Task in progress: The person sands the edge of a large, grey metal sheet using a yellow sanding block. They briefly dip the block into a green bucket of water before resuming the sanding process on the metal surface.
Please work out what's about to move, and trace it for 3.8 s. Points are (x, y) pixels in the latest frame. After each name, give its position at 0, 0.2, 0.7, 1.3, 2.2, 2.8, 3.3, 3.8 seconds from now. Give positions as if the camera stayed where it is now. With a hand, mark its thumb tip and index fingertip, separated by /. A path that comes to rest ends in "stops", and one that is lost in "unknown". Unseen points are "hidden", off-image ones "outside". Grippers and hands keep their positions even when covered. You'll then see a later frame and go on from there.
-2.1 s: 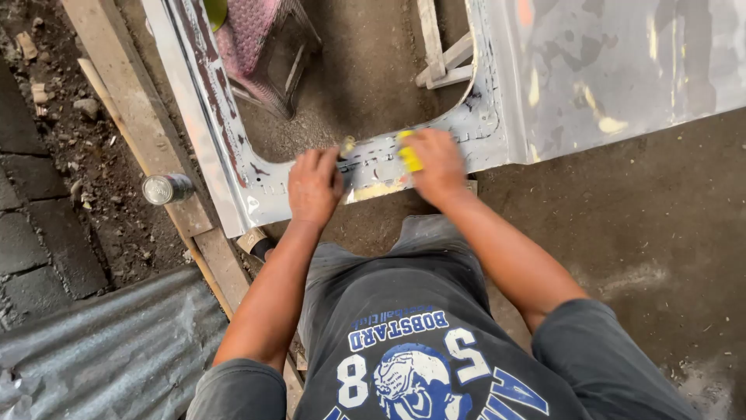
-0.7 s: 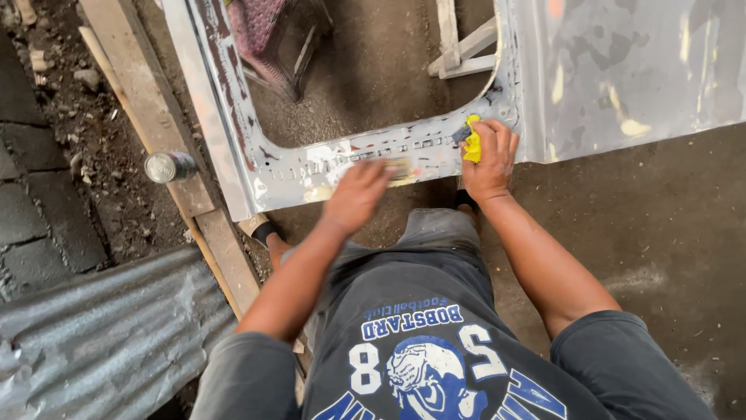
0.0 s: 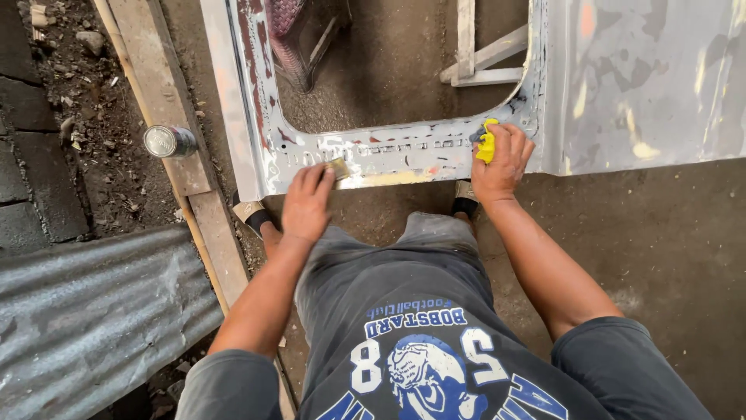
yellow and grey sponge: (485, 141) (478, 141) (466, 141) (463, 143) (442, 152) stops
small tan sanding block: (337, 170) (407, 159) (426, 171) (437, 175) (395, 174) (419, 171) (420, 174) (405, 172)
left hand: (322, 202)/(331, 169) (392, 183)/(403, 155) (409, 192)/(418, 175) (419, 193)/(431, 174) (379, 197)/(390, 175) (405, 192)/(414, 171) (401, 197)/(413, 179) (393, 194)/(400, 175)
right hand: (479, 147)/(490, 124) (473, 148)/(480, 127) (463, 148)/(466, 127) (461, 152)/(461, 129) (436, 158)/(444, 136) stops

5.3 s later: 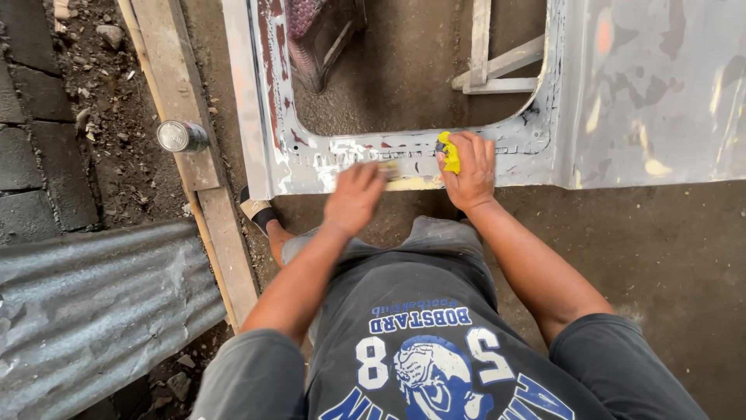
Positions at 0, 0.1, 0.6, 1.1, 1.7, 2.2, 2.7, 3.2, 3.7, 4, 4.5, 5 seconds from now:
yellow and grey sponge: (448, 152) (448, 150) (448, 152) (451, 152) (425, 147) (381, 167) (509, 145) (511, 144) (510, 146) (502, 147) (508, 146) (499, 154)
small tan sanding block: (387, 171) (434, 176) (355, 144) (350, 143) (315, 142) (336, 150) (387, 171) (428, 166) (470, 168) (446, 165) (428, 172) (420, 184)
left hand: (370, 195)/(383, 171) (417, 196)/(430, 177) (349, 174)/(354, 148) (337, 171)/(350, 151) (310, 168)/(312, 147) (331, 174)/(325, 149) (370, 194)/(384, 170) (410, 183)/(423, 163) (449, 189)/(469, 167) (422, 183)/(440, 161) (403, 191)/(418, 168) (398, 202)/(415, 181)
right hand: (441, 156)/(452, 135) (440, 156)/(450, 136) (442, 158)/(452, 137) (443, 158)/(452, 137) (418, 150)/(430, 129) (397, 174)/(379, 155) (500, 140)/(517, 132) (501, 141)/(518, 130) (503, 142)/(521, 131) (497, 153)/(509, 132) (496, 144)/(513, 132) (498, 162)/(502, 136)

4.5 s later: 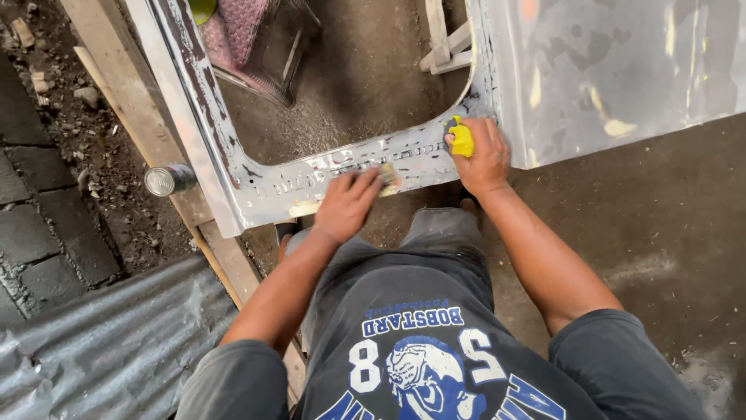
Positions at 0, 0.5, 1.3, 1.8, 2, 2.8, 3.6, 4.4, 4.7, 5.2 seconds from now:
small tan sanding block: (387, 177) (381, 191) (452, 169) (449, 167) (408, 178) (440, 166) (402, 175) (437, 168) (393, 175) (414, 178)
left hand: (367, 201)/(376, 176) (364, 213)/(376, 189) (443, 193)/(455, 172) (447, 195)/(454, 178) (394, 206)/(403, 181) (424, 194)/(435, 173) (390, 201)/(397, 180) (417, 193)/(430, 172) (382, 204)/(390, 180) (398, 207)/(409, 182)
right hand: (448, 137)/(461, 123) (454, 155)/(451, 129) (461, 148)/(458, 121) (459, 149)/(455, 119) (451, 143)/(458, 119) stops

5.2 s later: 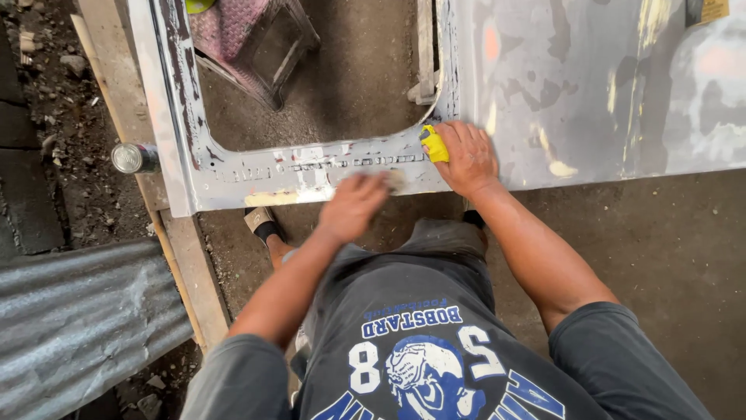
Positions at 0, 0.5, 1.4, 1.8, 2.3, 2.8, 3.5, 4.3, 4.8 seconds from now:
yellow and grey sponge: (434, 145) (436, 144) (437, 144) (437, 144) (437, 145) (435, 145) (331, 160) (445, 169) (443, 168)
small tan sanding block: (393, 181) (416, 189) (407, 173) (352, 178) (356, 177) (336, 169) (297, 174) (433, 136) (427, 143)
left hand: (373, 207)/(387, 185) (390, 213)/(407, 193) (386, 197)/(402, 174) (342, 206)/(350, 180) (341, 204)/(351, 179) (329, 185)/(329, 164) (299, 187)/(293, 176) (423, 140)/(426, 131) (418, 144)/(421, 135)
right hand: (433, 156)/(438, 128) (435, 155)/(439, 127) (436, 154)/(441, 128) (437, 156)/(441, 129) (432, 153)/(440, 129) (435, 156)/(438, 129) (343, 169)/(333, 145) (449, 177)/(449, 154) (448, 180)/(449, 154)

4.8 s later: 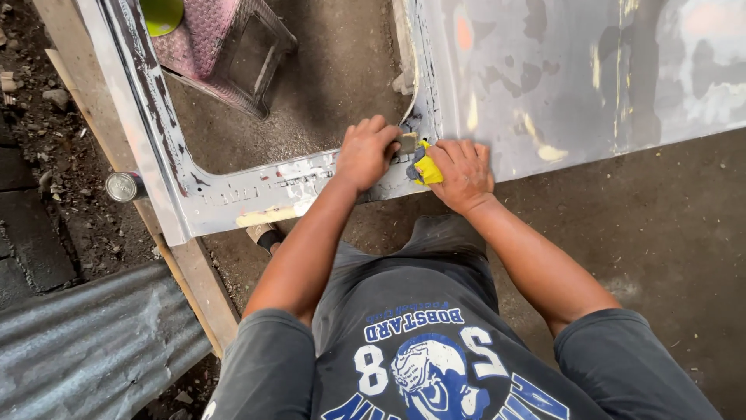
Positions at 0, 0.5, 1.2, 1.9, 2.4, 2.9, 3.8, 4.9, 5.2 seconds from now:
small tan sanding block: (406, 144) (396, 144) (395, 144) (344, 154) (361, 150) (369, 150) (397, 154) (388, 150) (330, 154)
left hand: (397, 146)/(398, 136) (386, 147)/(389, 138) (384, 149)/(387, 137) (334, 159)/(336, 148) (352, 154)/(352, 143) (361, 155)/(362, 144) (383, 154)/(383, 144) (379, 154)/(380, 143) (321, 161)/(321, 148)

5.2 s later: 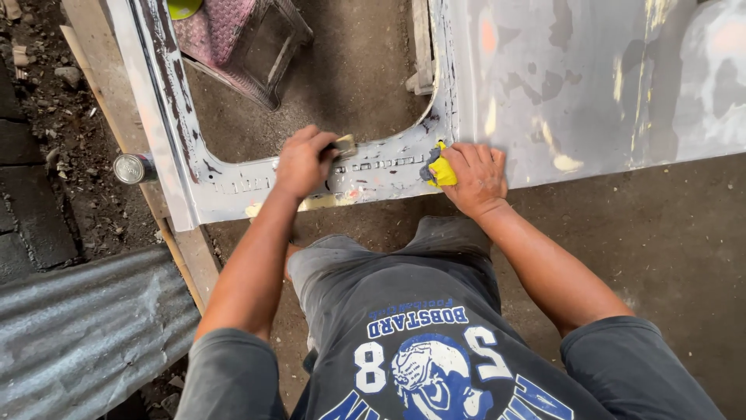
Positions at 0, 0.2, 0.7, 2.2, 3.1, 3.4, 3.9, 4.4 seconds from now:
yellow and grey sponge: (438, 168) (438, 166) (438, 166) (440, 165) (439, 136) stops
small tan sanding block: (343, 146) (400, 141) (412, 138) (398, 176) (369, 178) (414, 179) (435, 172) (437, 172)
left hand: (333, 152)/(334, 140) (386, 145)/(389, 134) (403, 143)/(403, 132) (380, 195)/(391, 171) (352, 203)/(363, 177) (396, 199)/(409, 177) (414, 195)/(427, 174) (413, 194)/(424, 172)
right hand: (440, 174)/(442, 152) (441, 178)/(442, 151) (443, 178)/(442, 151) (445, 178)/(443, 149) (445, 152)/(441, 120) stops

